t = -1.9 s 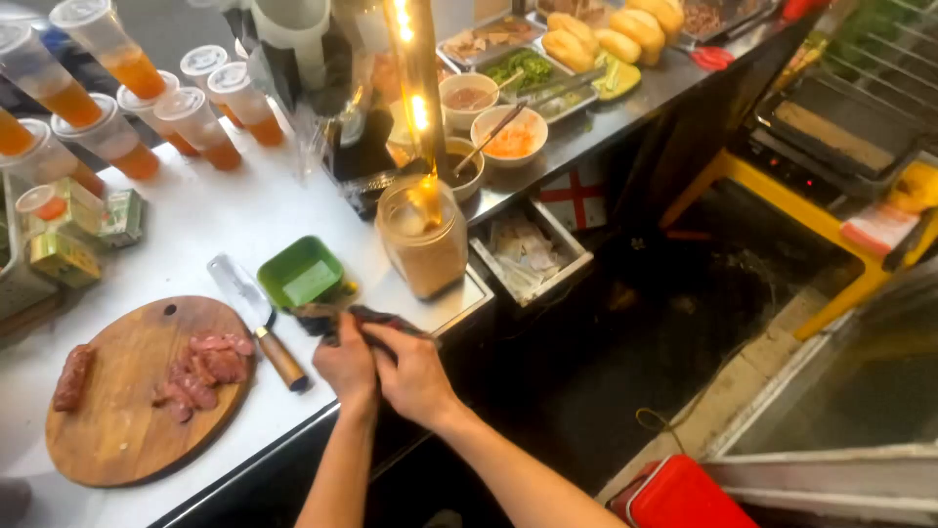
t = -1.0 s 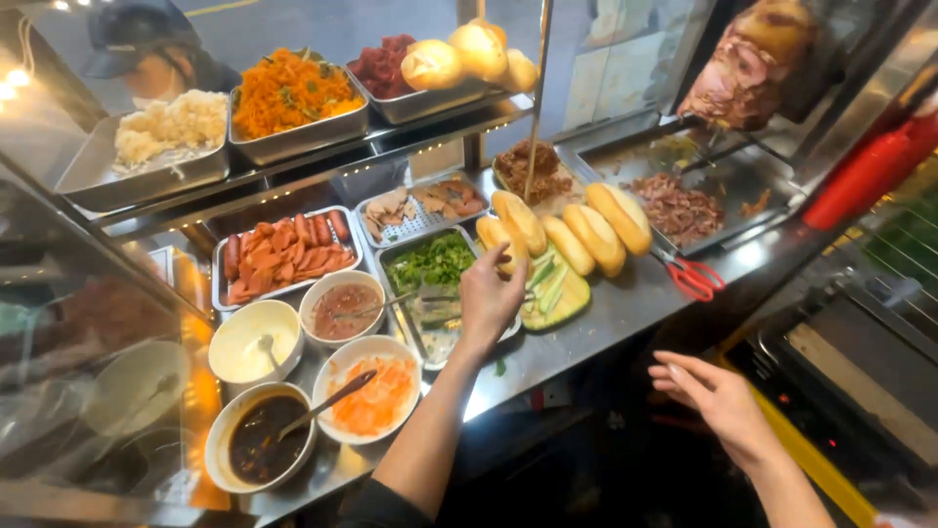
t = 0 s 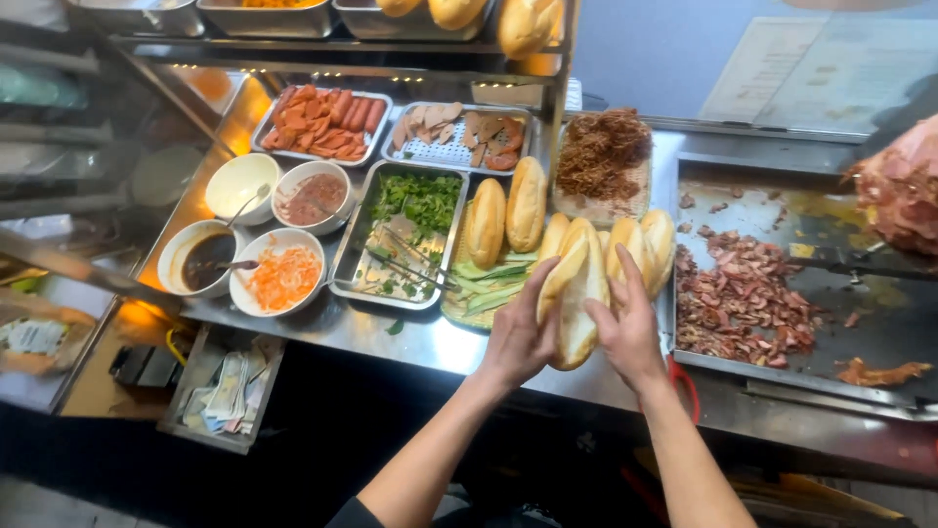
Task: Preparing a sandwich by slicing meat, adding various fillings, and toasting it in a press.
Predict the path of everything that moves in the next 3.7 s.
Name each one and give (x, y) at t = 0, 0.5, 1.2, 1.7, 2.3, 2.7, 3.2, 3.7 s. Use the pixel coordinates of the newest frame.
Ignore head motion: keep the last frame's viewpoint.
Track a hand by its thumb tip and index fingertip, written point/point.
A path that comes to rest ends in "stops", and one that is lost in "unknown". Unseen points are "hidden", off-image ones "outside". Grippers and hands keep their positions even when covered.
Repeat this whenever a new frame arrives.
split baguette: (575, 293) (410, 307) (186, 246) (119, 248) (166, 213) (186, 218) (276, 244) (240, 257)
metal pâté spoon: (328, 213) (328, 213) (338, 211) (344, 210) (355, 203) (355, 203) (355, 203) hidden
left hand: (554, 308)/(555, 255) (419, 340)/(415, 269) (252, 288)/(203, 249) (181, 280)/(130, 255) (234, 262)/(188, 220) (247, 261)/(180, 223) (351, 289)/(335, 248) (354, 310)/(368, 243)
right hand: (584, 301)/(620, 242) (448, 335)/(455, 261) (272, 269)/(268, 203) (336, 233)/(337, 192) (349, 182)/(351, 164) (354, 202)/(398, 172) (389, 181)/(387, 176) (266, 172)/(278, 183)

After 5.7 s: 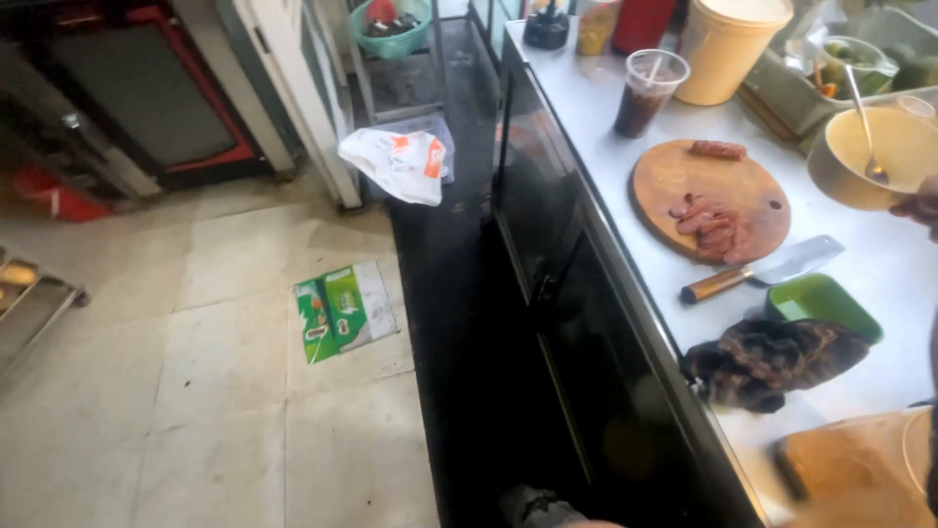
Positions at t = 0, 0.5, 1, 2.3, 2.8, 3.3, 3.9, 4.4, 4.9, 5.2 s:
nearly empty cream-colored bowl: hidden (851, 225) hidden hidden hidden hidden hidden hidden (842, 205) (842, 205)

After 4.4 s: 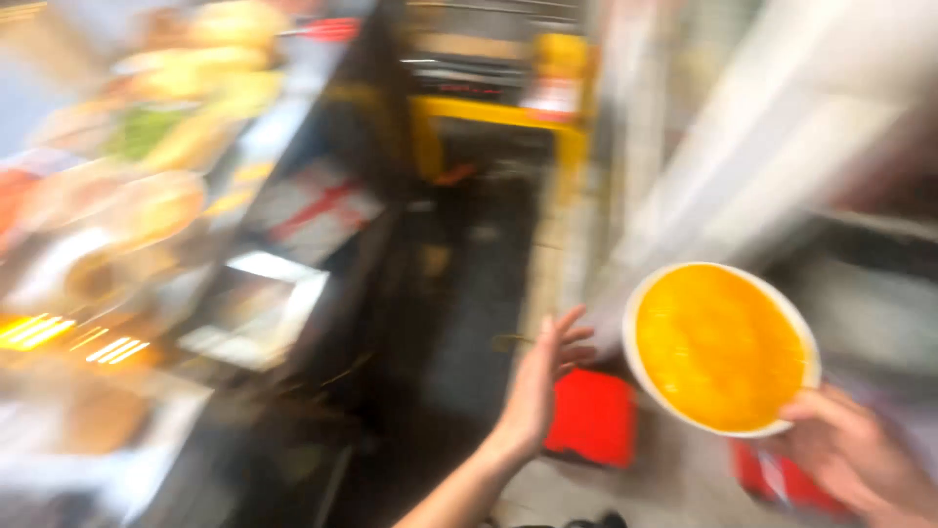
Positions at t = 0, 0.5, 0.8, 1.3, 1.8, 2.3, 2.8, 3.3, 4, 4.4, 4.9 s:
split baguette: (186, 144) (186, 144) (186, 144) (186, 144) (186, 144) (186, 144) (186, 144) (186, 144) (166, 87) (156, 103) outside
white bowl of yellow sauce: (721, 349) (209, 155) (36, 139) outside (12, 243) (29, 242) stops
left hand: (546, 327)/(583, 311) (161, 355)/(197, 321) (112, 309)/(139, 281) (82, 286)/(121, 264) (79, 277)/(115, 260) (56, 269)/(93, 253) (122, 219)/(148, 210) (210, 126)/(220, 140) (180, 89)/(158, 113) (188, 106)/(139, 107) (48, 251)/(11, 216)
right hand: (780, 410)/(751, 374) (283, 164)/(264, 166) (123, 145)/(100, 158) (51, 234)/(57, 238) (71, 249)/(67, 252) (86, 248)/(90, 263) (108, 142)/(96, 131) (400, 84)/(407, 64) (178, 85)/(140, 68) (182, 110)/(144, 105) (116, 219)/(83, 226)

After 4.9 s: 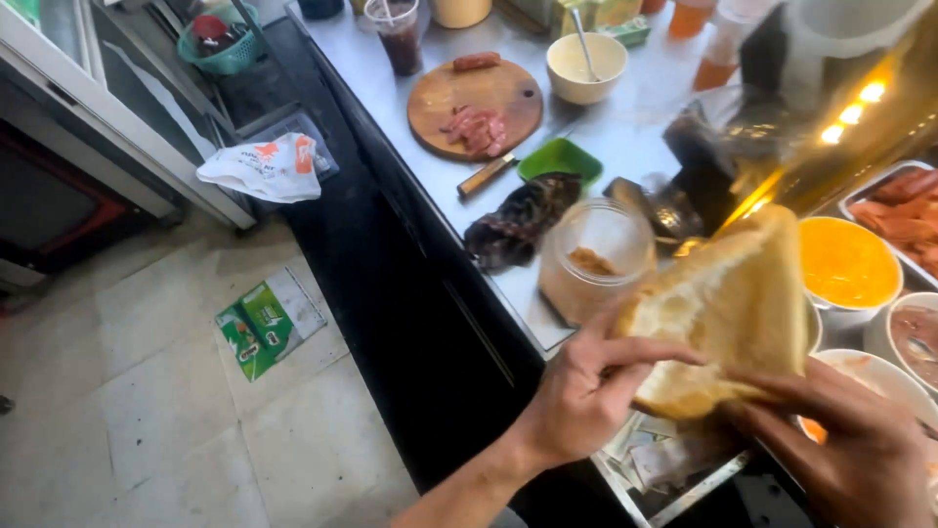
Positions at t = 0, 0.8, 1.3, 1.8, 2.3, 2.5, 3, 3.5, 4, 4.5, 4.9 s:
split baguette: (718, 320) (422, 241) (689, 378) (732, 401) (571, 400) (445, 332) (478, 166) (497, 173) (489, 223) (728, 350) (748, 327)
long thin metal spoon: (583, 47) (583, 47) (583, 47) (583, 47) (583, 47) (583, 47) (583, 47) (583, 42) (716, 235) (911, 299) (866, 295)
left hand: (649, 361)/(695, 360) (411, 294)/(408, 221) (634, 419)/(692, 351) (734, 462)/(723, 380) (571, 461)/(559, 372) (450, 381)/(431, 314) (485, 205)/(467, 161) (487, 187)/(483, 178) (465, 273)/(467, 221) (717, 396)/(722, 329) (775, 386)/(732, 309)
right hand: (732, 413)/(735, 375) (553, 345)/(542, 327) outside outside (935, 346)/(901, 328) (741, 289)/(707, 279) (568, 36)/(581, 44) (567, 7)/(580, 16) (785, 206)/(770, 216) (937, 308)/(919, 297) (888, 301)/(878, 295)

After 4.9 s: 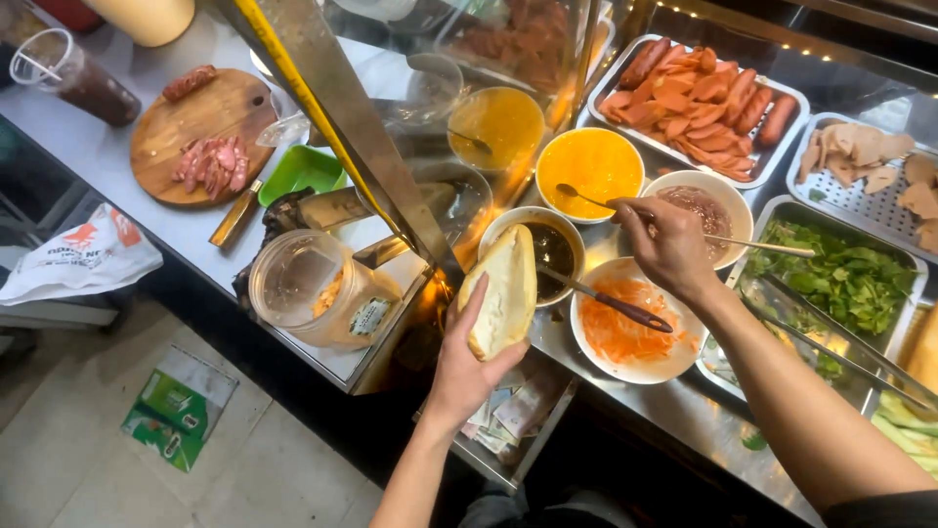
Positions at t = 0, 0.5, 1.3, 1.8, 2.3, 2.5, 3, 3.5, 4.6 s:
split baguette: (500, 293) (502, 274) (539, 236) (531, 249) (510, 261) (511, 257) (544, 233) (531, 280) (590, 275)
long thin metal spoon: (608, 205) (608, 207) (597, 315) (625, 208) (594, 204) (607, 196) (601, 328) (643, 202) (621, 200)
metal pâté spoon: (756, 245) (756, 245) (756, 245) (756, 245) (756, 245) (756, 245) (756, 245) (756, 245) (726, 263)
left hand: (528, 351)/(483, 279) (512, 324)/(487, 258) (556, 302)/(520, 204) (544, 313)/(515, 224) (531, 320)/(492, 241) (530, 313)/(491, 240) (538, 310)/(527, 213) (536, 352)/(514, 265) (629, 334)/(557, 252)
right hand: (619, 209)/(612, 205) (634, 204)/(620, 205) (656, 361)/(630, 344) (663, 221)/(645, 215) (606, 202)/(597, 202) (649, 192)/(631, 188) (675, 378)/(643, 361) (687, 203)/(668, 198) (727, 270)/(714, 265)

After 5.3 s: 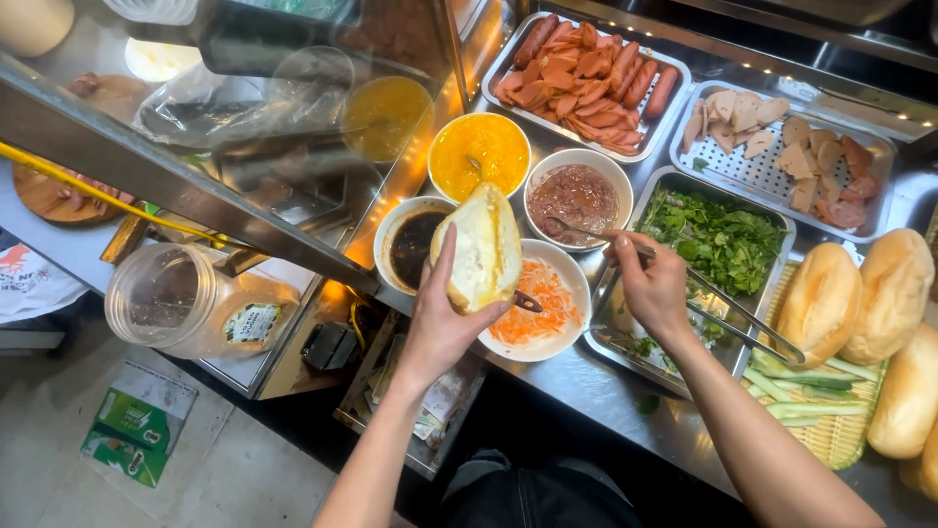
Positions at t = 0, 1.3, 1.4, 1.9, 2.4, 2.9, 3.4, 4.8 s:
split baguette: (478, 249) (530, 231) (543, 248) (485, 262) (818, 433) outside outside outside
metal pâté spoon: (594, 235) (591, 264) (634, 204) (596, 223) hidden hidden hidden hidden
left hand: (509, 308)/(447, 225) (545, 305)/(507, 199) (541, 326)/(517, 216) (501, 342)/(452, 231) (759, 484)/(789, 384) outside outside outside
right hand: (622, 240)/(607, 236) (660, 278)/(644, 268) (679, 204)/(657, 201) (638, 228)/(627, 216) outside outside outside outside

